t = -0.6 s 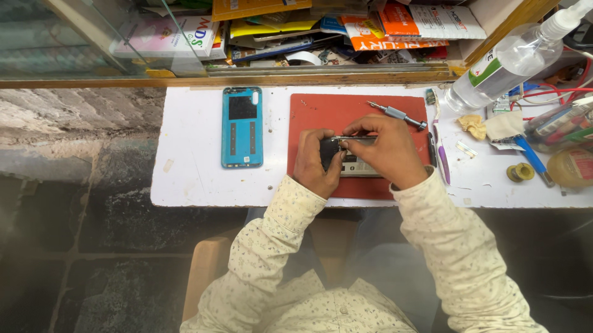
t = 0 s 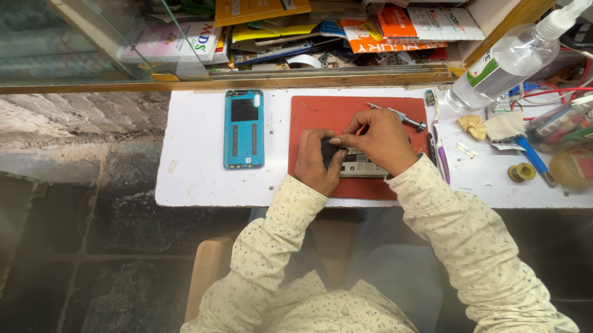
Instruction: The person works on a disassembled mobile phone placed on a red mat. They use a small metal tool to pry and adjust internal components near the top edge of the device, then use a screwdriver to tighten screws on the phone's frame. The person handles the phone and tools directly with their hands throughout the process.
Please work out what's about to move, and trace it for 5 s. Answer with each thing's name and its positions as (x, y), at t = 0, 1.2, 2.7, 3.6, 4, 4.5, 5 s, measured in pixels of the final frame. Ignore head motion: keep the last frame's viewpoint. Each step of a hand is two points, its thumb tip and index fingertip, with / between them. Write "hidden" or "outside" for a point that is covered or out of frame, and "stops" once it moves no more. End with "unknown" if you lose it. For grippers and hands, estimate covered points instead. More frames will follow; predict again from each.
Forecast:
disassembled phone with exposed battery: (358, 160) (363, 160) (360, 162) (358, 164) (356, 160) (349, 153) (347, 154)
left hand: (343, 152)/(329, 134) (335, 145)/(316, 126) (332, 149)/(317, 127) (333, 149)/(323, 136) (340, 148)/(323, 131) (332, 148)/(315, 130) (333, 149)/(312, 126)
right hand: (338, 141)/(347, 137) (342, 140)/(341, 136) (341, 138)/(342, 136) (337, 140)/(339, 137) (337, 140)/(338, 138) (443, 176)/(451, 164) outside

